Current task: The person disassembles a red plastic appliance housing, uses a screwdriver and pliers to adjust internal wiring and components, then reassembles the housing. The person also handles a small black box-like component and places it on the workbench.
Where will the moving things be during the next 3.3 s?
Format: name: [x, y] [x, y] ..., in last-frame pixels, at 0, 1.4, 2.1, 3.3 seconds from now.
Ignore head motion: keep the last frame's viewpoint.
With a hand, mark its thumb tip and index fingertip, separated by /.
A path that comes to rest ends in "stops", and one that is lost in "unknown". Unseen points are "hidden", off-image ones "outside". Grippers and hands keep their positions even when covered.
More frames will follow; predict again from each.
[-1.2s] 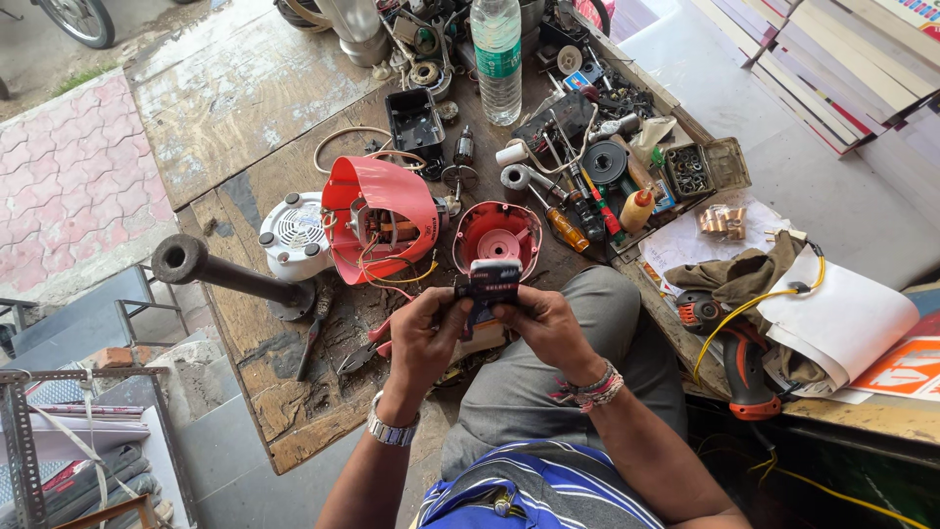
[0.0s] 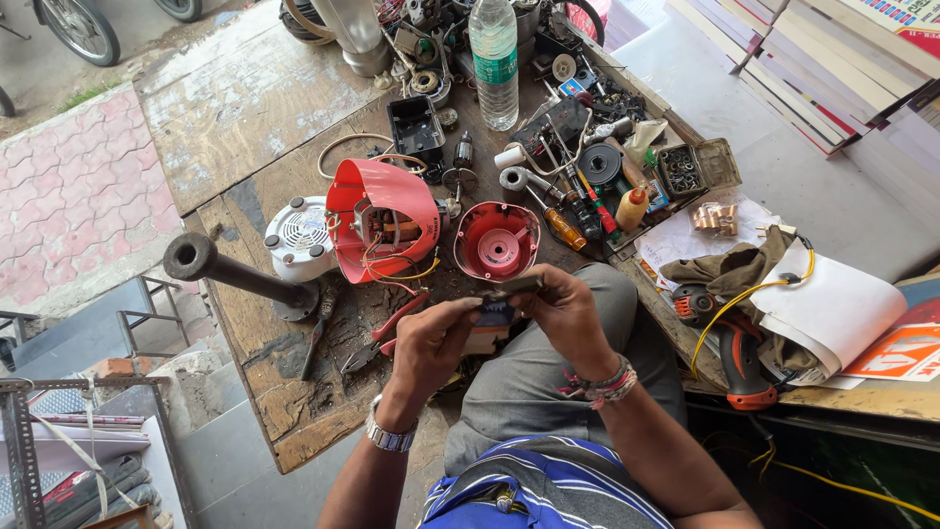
small flat black packet: [508, 289] [468, 313] [476, 314] [489, 301]
left hand: [474, 317]/[477, 302] [452, 313]/[454, 296] [468, 318]/[467, 305] [458, 317]/[462, 304]
right hand: [515, 299]/[511, 289] [485, 324]/[475, 317] [488, 311]/[480, 301] [484, 311]/[478, 297]

